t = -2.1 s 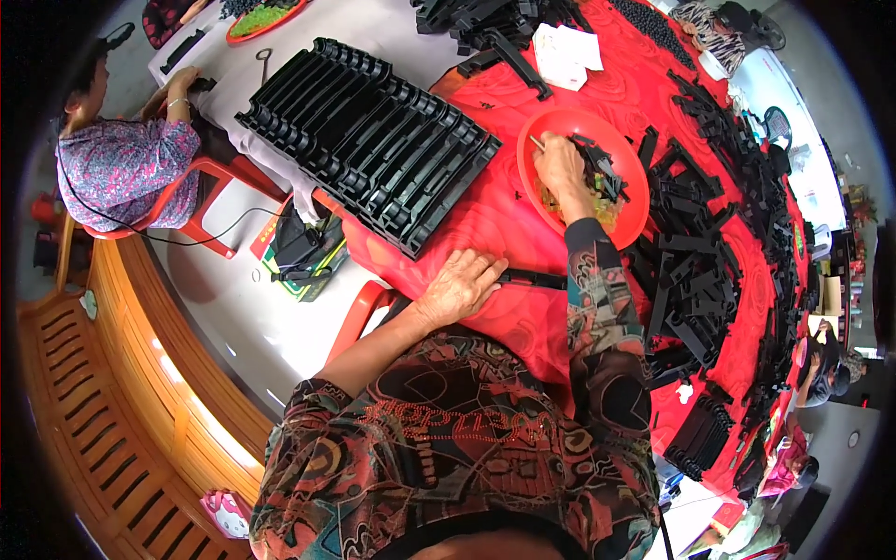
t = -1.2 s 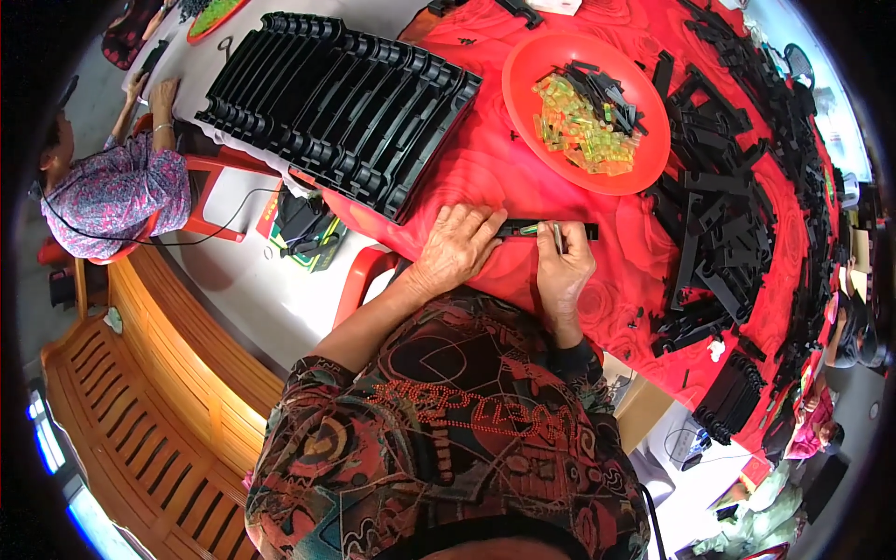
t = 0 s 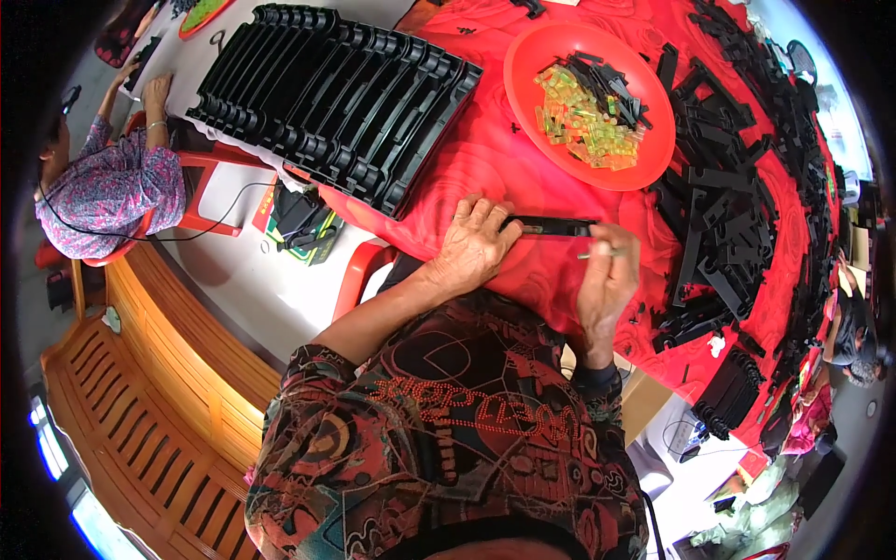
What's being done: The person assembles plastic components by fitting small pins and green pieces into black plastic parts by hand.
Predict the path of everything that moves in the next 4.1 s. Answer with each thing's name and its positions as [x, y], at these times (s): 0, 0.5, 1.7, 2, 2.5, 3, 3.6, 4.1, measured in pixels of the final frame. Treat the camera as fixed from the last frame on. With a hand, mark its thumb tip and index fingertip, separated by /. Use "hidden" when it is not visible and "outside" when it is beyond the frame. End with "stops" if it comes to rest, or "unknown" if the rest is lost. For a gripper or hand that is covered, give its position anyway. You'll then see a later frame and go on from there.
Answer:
thin metal rod tool: [599, 253] [563, 232] [558, 231] [586, 234] [645, 229] [558, 94] [575, 58] [544, 71]
left hand: [506, 238]/[512, 225] [506, 240]/[511, 226] [506, 239]/[514, 228] [498, 238]/[508, 226] [489, 241]/[483, 210] [497, 237]/[490, 206] stops
right hand: [601, 239]/[600, 233] [552, 232]/[558, 228] [547, 228]/[554, 227] [574, 231]/[579, 227] [658, 194]/[639, 203] [554, 106]/[557, 100] [567, 63]/[574, 58] [552, 79]/[551, 71]

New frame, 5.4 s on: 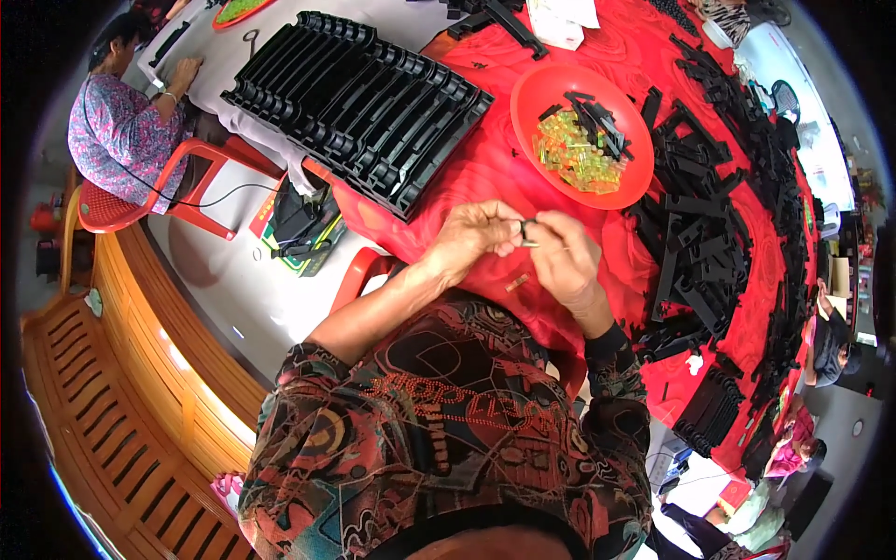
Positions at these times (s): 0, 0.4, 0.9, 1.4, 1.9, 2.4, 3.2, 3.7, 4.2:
thin metal rod tool: [532, 244] [513, 280] [615, 216] [565, 258] [557, 267] [577, 244] [544, 244] [536, 244] [535, 253]
small flat black plastic strip: [517, 224] [512, 214] [517, 228] [526, 251] [521, 262] [540, 241] [510, 240] [503, 246] [508, 248]
left hand: [513, 222]/[519, 223] [493, 215]/[498, 217] [494, 227]/[498, 229] [504, 246]/[503, 248] [506, 261]/[503, 259] [485, 251]/[486, 223] [476, 258]/[465, 230] [480, 247]/[475, 225] [494, 249]/[484, 228]
right hand: [539, 238]/[537, 222] [519, 285]/[517, 271] [584, 213]/[589, 209] [543, 258]/[547, 258] [537, 263]/[546, 265] [555, 243]/[559, 249] [522, 245]/[531, 249] stops

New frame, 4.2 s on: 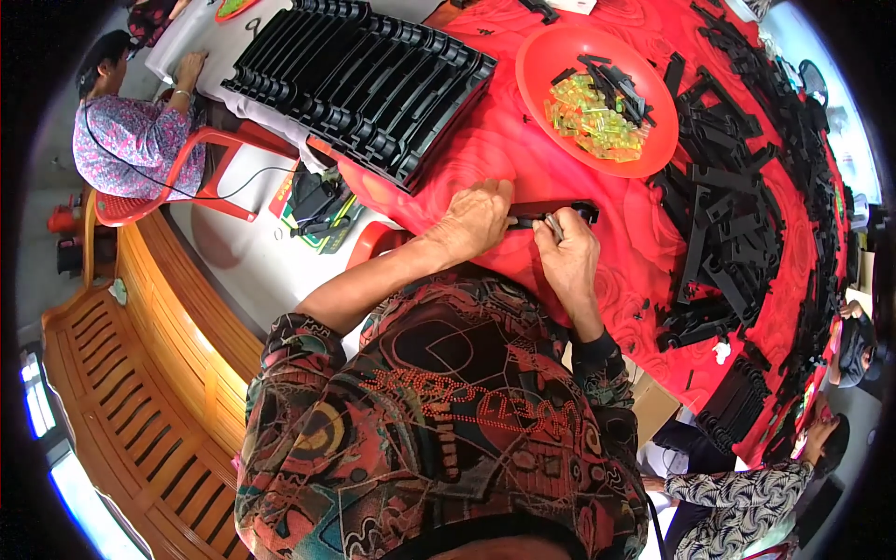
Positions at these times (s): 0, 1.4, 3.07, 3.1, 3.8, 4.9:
long black plastic housing: [525, 213] [545, 211] [544, 213] [545, 212] [555, 223] [543, 230]
thin metal rod tool: [553, 227] [555, 225] [557, 228] [558, 228] [561, 238] [597, 239]
left hand: [510, 222]/[499, 200] [524, 225]/[510, 214] [526, 223]/[514, 214] [527, 225]/[513, 217] [534, 236]/[524, 232] [517, 231]/[511, 214]
right hand: [538, 224]/[554, 227] [542, 223]/[558, 222] [551, 229]/[560, 224] [551, 228]/[560, 223] [554, 234]/[566, 232] [589, 235]/[589, 230]

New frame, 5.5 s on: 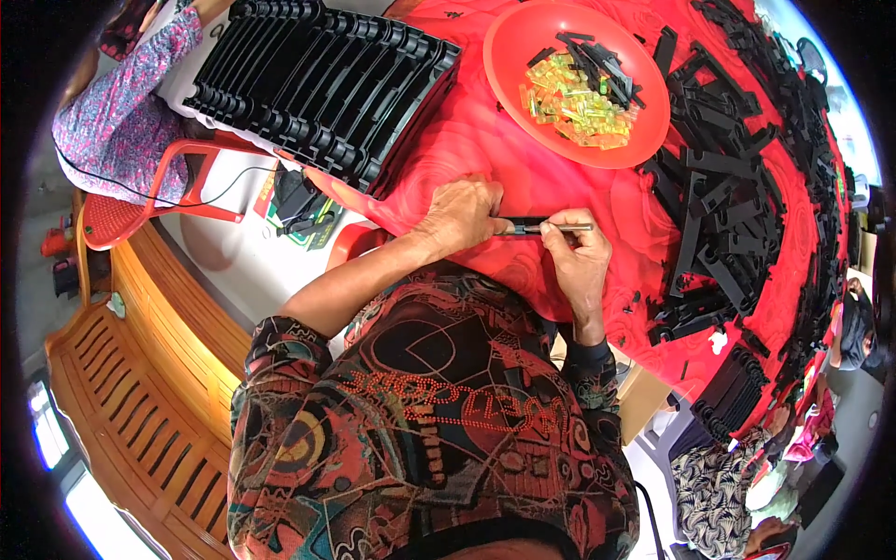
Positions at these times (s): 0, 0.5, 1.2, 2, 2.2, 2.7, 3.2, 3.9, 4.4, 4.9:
long black plastic housing: [521, 225] [522, 227] [522, 224] [523, 223] [518, 224] [510, 223] [492, 200] [493, 215] [491, 219] [492, 224]
thin metal rod tool: [559, 227] [557, 229] [560, 224] [557, 225] [561, 224] [597, 243] [587, 237] [611, 244] [579, 238] [545, 232]
left hand: [505, 231]/[486, 212] [510, 230]/[490, 213] [515, 227]/[491, 209] [513, 228]/[498, 210] [508, 227]/[496, 210] [482, 222]/[495, 205] [474, 205]/[485, 192] [488, 233]/[499, 204] [477, 238]/[494, 224] [479, 241]/[490, 230]
right hand: [545, 225]/[552, 222] [541, 226]/[550, 225] [544, 222]/[553, 223] [543, 223]/[550, 223] [547, 220]/[555, 221] [588, 235]/[595, 234] [589, 233]/[595, 224] [608, 240]/[616, 237] [549, 231]/[560, 229] [542, 227]/[551, 228]

